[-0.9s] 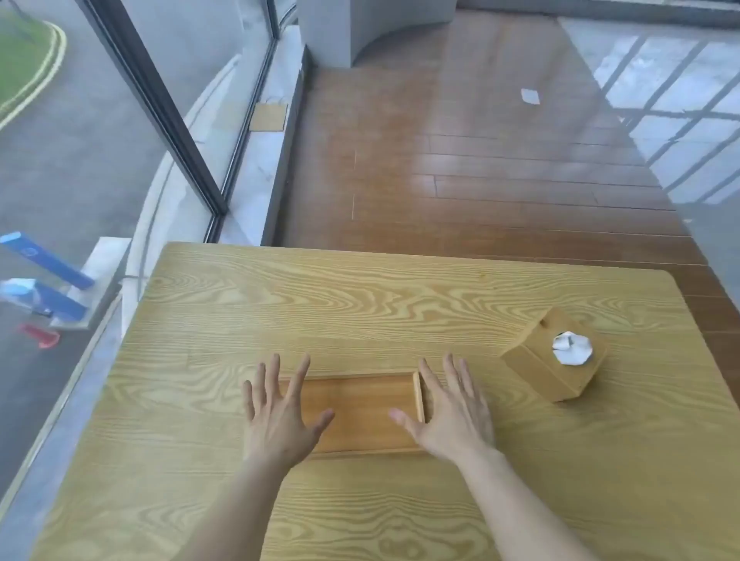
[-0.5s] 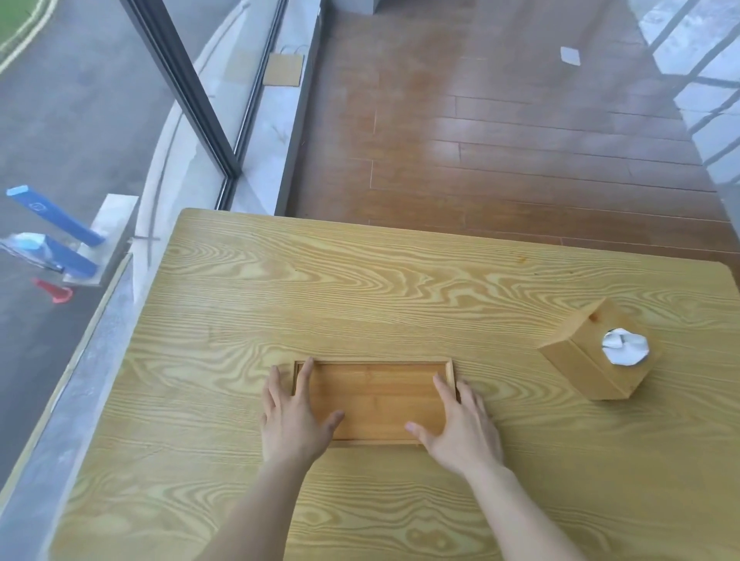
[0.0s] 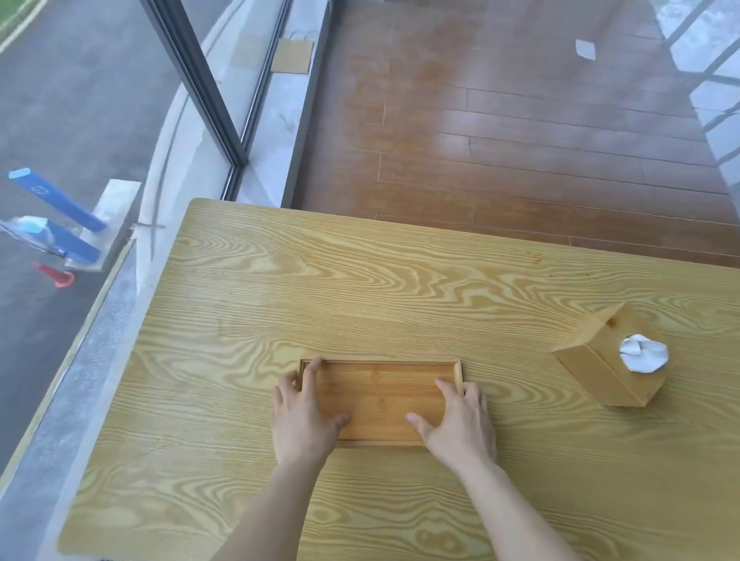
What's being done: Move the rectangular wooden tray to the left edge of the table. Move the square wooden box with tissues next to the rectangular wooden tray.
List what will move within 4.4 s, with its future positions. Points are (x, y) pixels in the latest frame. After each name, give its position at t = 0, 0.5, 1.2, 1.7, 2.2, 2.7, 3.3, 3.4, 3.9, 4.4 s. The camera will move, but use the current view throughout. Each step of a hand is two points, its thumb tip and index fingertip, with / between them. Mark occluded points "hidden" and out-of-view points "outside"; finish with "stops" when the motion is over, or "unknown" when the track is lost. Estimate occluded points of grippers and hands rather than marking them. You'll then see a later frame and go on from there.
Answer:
rectangular wooden tray: (380, 403) (298, 375) (164, 383) (156, 387) (173, 371) (172, 370) (176, 357) stops
left hand: (348, 412)/(314, 354) (264, 396)/(212, 346) (144, 430)/(76, 424) (133, 424)/(60, 420) (182, 416)/(85, 380) (180, 416)/(88, 379) (201, 368)/(129, 303) (224, 362)/(158, 288) (457, 373)/(399, 278) (665, 401)/(579, 324)
right hand: (408, 411)/(440, 375) (321, 373)/(353, 332) (159, 337)/(179, 303) (153, 373)/(159, 317) (185, 399)/(173, 339) (186, 397)/(173, 338) (214, 347)/(245, 282) (243, 344)/(277, 280) (471, 345)/(515, 287) (697, 333)/(700, 318)

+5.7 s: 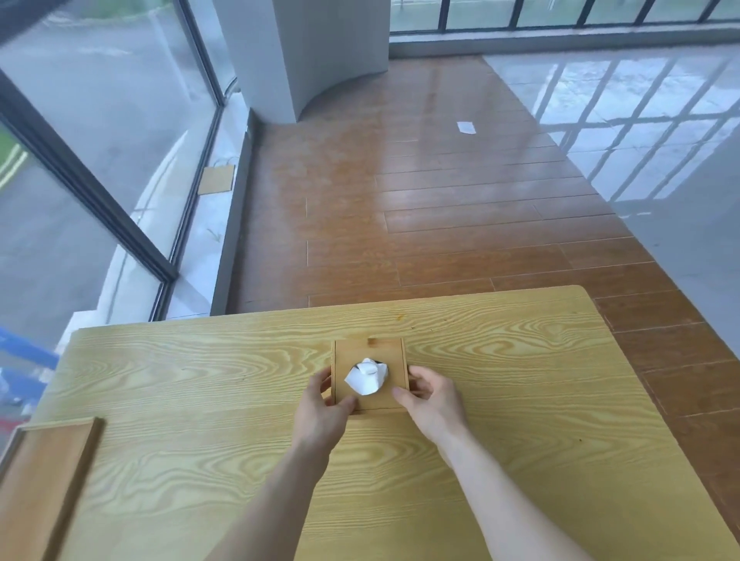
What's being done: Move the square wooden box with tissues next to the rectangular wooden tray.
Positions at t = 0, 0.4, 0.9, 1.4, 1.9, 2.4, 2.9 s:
square wooden tissue box: (369, 376) (260, 365) (134, 373) (95, 369) (98, 359) (101, 340) (99, 339)
left hand: (352, 398)/(330, 366) (206, 390)/(195, 357) (59, 399)/(54, 376) (20, 391)/(17, 368) (29, 372)/(19, 355) (38, 350)/(27, 336) (37, 350)/(23, 336)
right hand: (391, 391)/(401, 370) (253, 378)/(274, 355) (106, 384)/(133, 361) (71, 384)/(65, 367) (76, 372)/(91, 361) (78, 349)/(101, 340) (74, 345)/(109, 338)

